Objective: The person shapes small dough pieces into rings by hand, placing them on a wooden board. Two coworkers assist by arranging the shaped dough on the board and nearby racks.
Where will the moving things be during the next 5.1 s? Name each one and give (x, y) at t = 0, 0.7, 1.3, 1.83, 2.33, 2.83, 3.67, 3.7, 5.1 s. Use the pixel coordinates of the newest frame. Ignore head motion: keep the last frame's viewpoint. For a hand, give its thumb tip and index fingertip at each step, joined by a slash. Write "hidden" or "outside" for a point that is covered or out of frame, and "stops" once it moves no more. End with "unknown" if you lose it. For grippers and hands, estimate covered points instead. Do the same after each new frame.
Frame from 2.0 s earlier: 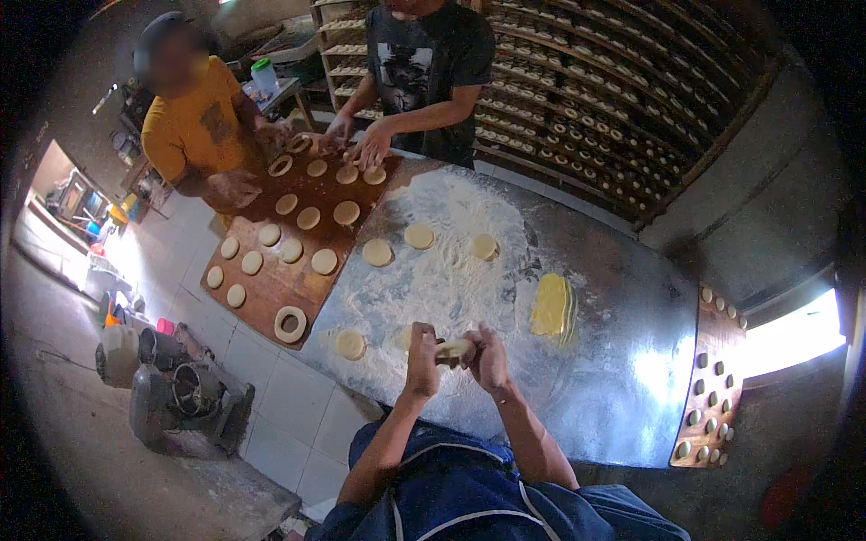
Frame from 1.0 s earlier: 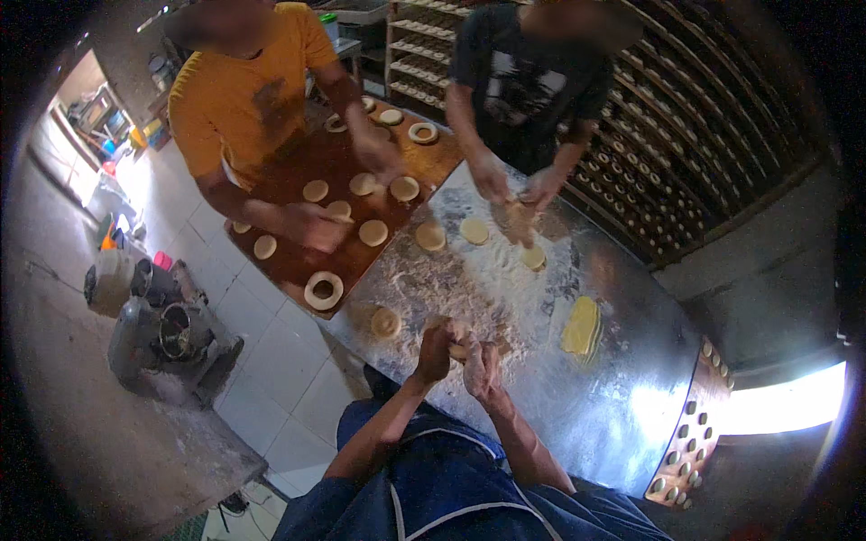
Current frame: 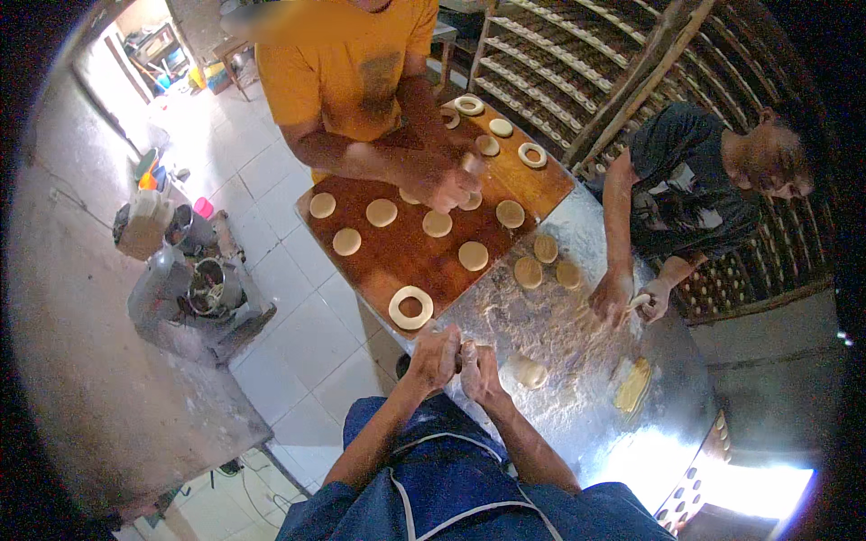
dough piece shaped into a ring: (464, 353) (446, 279) stops
dough piece shaped into a ring: (472, 256) (472, 256) (471, 273) (574, 340) (590, 369) (582, 395) (571, 402) (565, 402) (385, 275)
dough piece shaped into a ring: (437, 223) (437, 223) (440, 222) (531, 376) stops
left hand: (451, 333)/(447, 340) (434, 265)/(429, 261) (434, 236)/(431, 218) (544, 319)/(549, 296) (586, 371)/(588, 363) (580, 400)/(587, 381) (580, 401)/(565, 390) (574, 393)/(564, 388) (368, 262)/(364, 264)
right hand: (466, 344)/(455, 359) (474, 277)/(487, 257) (470, 281)/(479, 267) (578, 339)/(591, 337) (587, 373)/(606, 361) (602, 379)/(581, 379) (582, 395)/(557, 397) (583, 395)/(556, 396) (394, 278)/(411, 248)

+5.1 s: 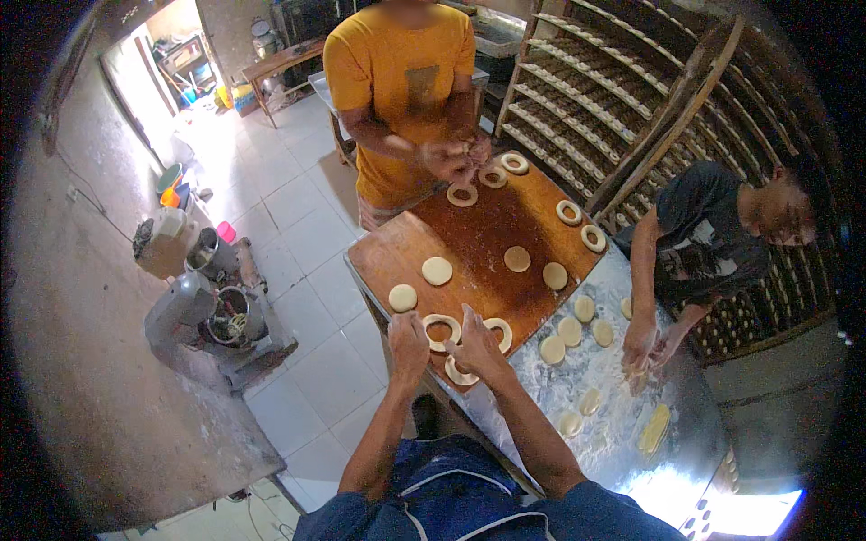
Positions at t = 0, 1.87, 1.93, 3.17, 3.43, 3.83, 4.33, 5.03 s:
dough piece shaped into a ring: (571, 423) (610, 439) (610, 442) (589, 448) (581, 434) (526, 402) (513, 381) (531, 307)
left hand: (423, 317)/(417, 319) (602, 442)/(603, 433) (603, 443)/(605, 433) (603, 427)/(588, 434) (585, 415)/(573, 421) (514, 374)/(515, 388) (509, 348)/(503, 363) (494, 292)/(495, 285)
right hand: (450, 335)/(466, 306) (605, 445)/(621, 434) (606, 450)/(622, 436) (597, 437)/(576, 444) (594, 424)/(569, 428) (542, 389)/(527, 402) (515, 370)/(509, 379) (532, 332)/(554, 315)

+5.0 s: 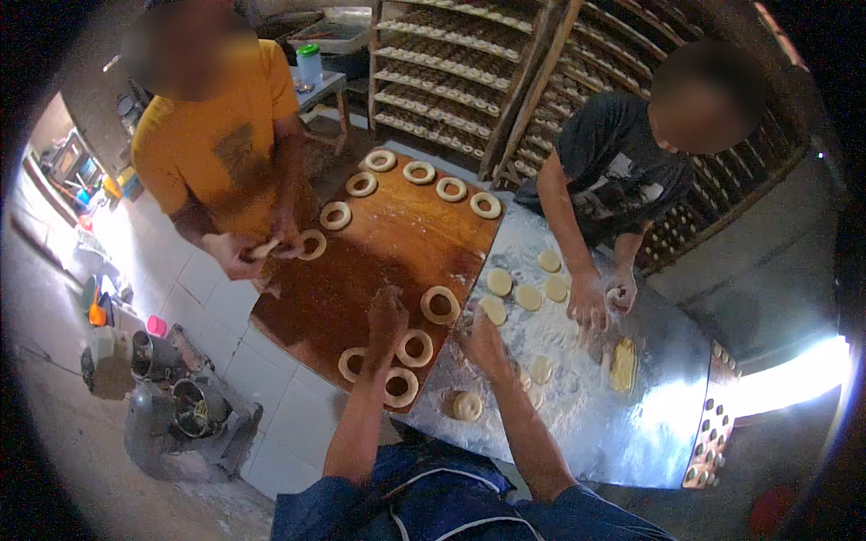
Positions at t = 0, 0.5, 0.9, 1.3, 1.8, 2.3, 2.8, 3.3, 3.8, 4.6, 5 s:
dough piece shaped into a ring: (533, 396) (533, 396) (519, 397) (567, 406) (589, 427) (581, 418) (560, 418) (520, 413) (473, 410) (370, 322) (370, 322)
left hand: (399, 302)/(398, 294) (409, 337)/(409, 325) (505, 394)/(502, 386) (553, 407)/(550, 400) (580, 429)/(578, 410) (562, 398)/(561, 402) (551, 396)/(545, 406) (516, 393)/(508, 405) (463, 387)/(464, 398) (349, 351)/(333, 343) (338, 352)/(324, 350)
right hand: (452, 327)/(467, 302) (459, 363)/(473, 341) (523, 402)/(535, 394) (561, 411)/(571, 392) (593, 416)/(582, 401) (593, 397)/(571, 418) (571, 402)/(546, 419) (525, 405)/(511, 414) (481, 398)/(471, 411) (421, 374)/(428, 340) (504, 404)/(508, 390)

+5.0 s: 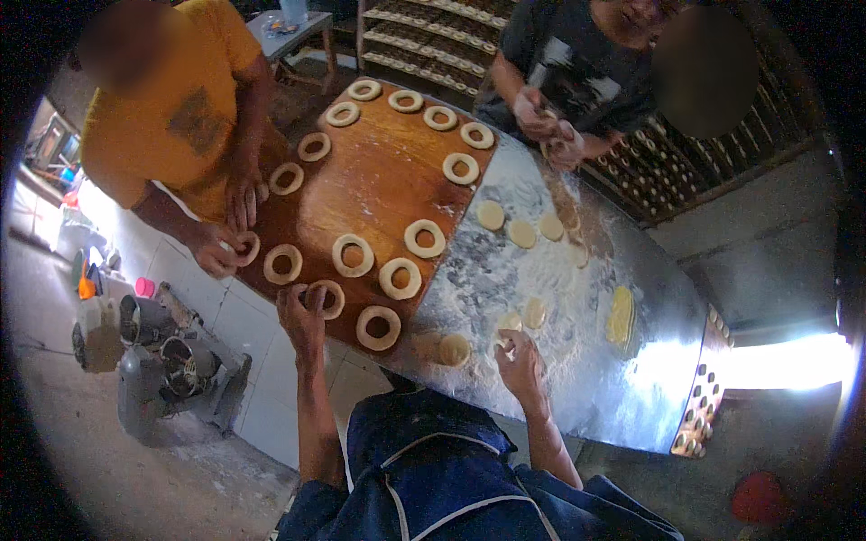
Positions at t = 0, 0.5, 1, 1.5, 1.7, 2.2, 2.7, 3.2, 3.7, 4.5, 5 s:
dough piece shaped into a ring: (453, 349) (469, 351) (543, 385) (571, 389) (574, 394) (556, 396) (527, 392) (462, 348) (404, 268) (371, 207) (372, 208)
dough piece shaped into a ring: (533, 312) (533, 312) (533, 312) (533, 312) (533, 312) (533, 312) (533, 312) (533, 312) (533, 312) (533, 312) (508, 326)
left hand: (318, 288)/(304, 287) (470, 360)/(464, 345) (540, 390)/(534, 358) (571, 377)/(564, 380) (571, 370)/(564, 382) (552, 377)/(545, 387) (515, 365)/(519, 376) (436, 319)/(446, 330) (376, 240)/(384, 255) (388, 211)/(376, 197) (508, 334)/(503, 321)
right hand: (494, 349)/(500, 334) (476, 358)/(489, 338) (559, 371)/(546, 351) (593, 376)/(565, 387) (594, 379)/(564, 392) (573, 392)/(552, 394) (535, 388)/(528, 385) (475, 334)/(466, 347) (418, 241)/(398, 265) (544, 322)/(557, 310) (527, 342)/(536, 326)

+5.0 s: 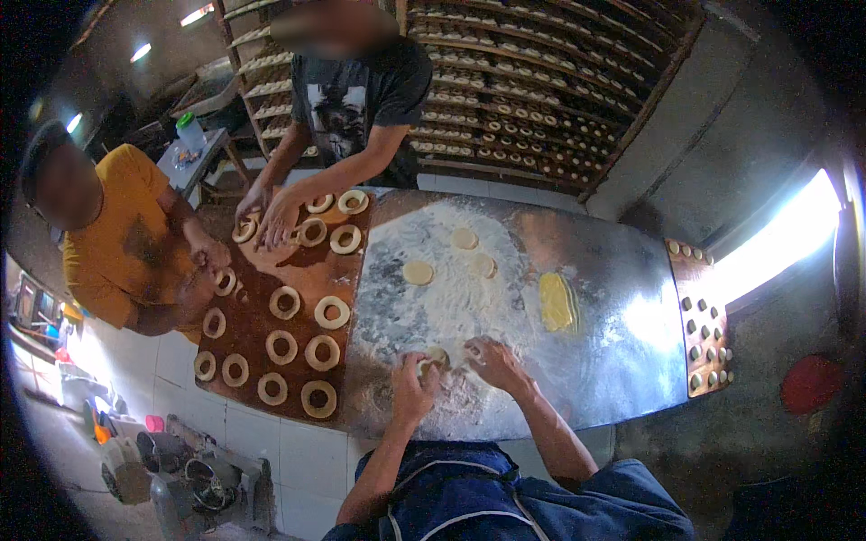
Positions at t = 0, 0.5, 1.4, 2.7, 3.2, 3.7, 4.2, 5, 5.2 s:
dough piece shaped into a ring: (436, 358) (476, 357) (502, 374) (403, 369) (370, 381) (354, 383) (268, 300) (254, 295) (254, 295)
left hand: (433, 366)/(426, 356) (478, 361)/(475, 353) (497, 362)/(486, 360) (400, 356)/(403, 357) (344, 371)/(348, 377) (318, 369)/(329, 371) (234, 298)/(245, 308) (392, 355)/(386, 347) (440, 369)/(437, 364)
right hand: (464, 365)/(469, 347) (487, 362)/(493, 337) (506, 363)/(498, 350) (406, 352)/(406, 357) (379, 372)/(382, 367) (341, 381)/(350, 384) (267, 307)/(274, 282) (438, 365)/(447, 356) (449, 372)/(456, 353)

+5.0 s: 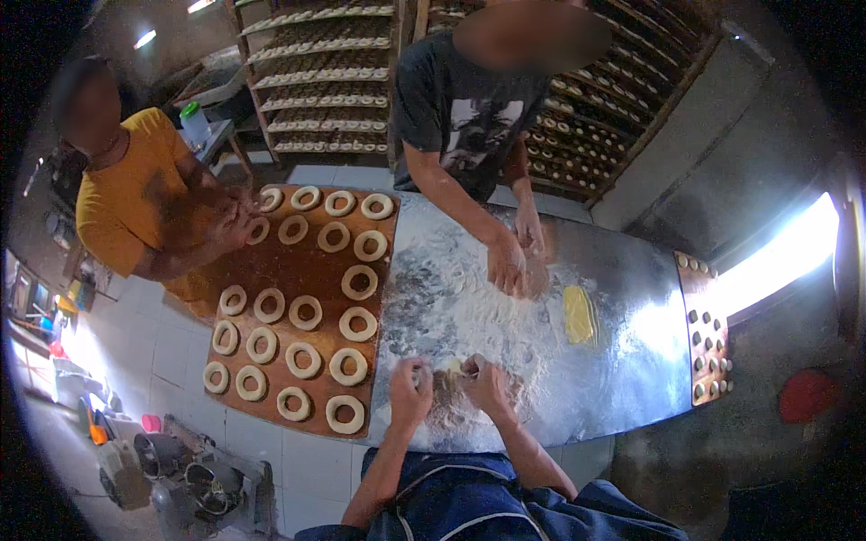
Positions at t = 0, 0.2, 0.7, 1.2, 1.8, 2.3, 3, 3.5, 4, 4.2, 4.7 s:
dough piece shaped into a ring: (457, 375) (470, 372) (534, 391) (556, 393) (531, 403) (487, 400) (411, 384) (304, 274) (313, 260) stops
left hand: (420, 365)/(413, 357) (468, 379)/(464, 373) (532, 398)/(528, 380) (526, 377)/(533, 386) (522, 387)/(519, 397) (450, 380)/(467, 390) (388, 374)/(397, 381) (270, 260)/(288, 262) (316, 487)/(304, 487) (325, 434)/(319, 437) (542, 345)/(545, 317)
right hand: (464, 373)/(472, 364) (476, 381)/(483, 362) (548, 364)/(531, 377) (580, 365)/(549, 394) (545, 389)/(533, 407) (509, 376)/(489, 403) (415, 385)/(411, 388) (321, 274)/(326, 263) (511, 430)/(511, 418) (511, 407)/(507, 395) (516, 285)/(459, 276)

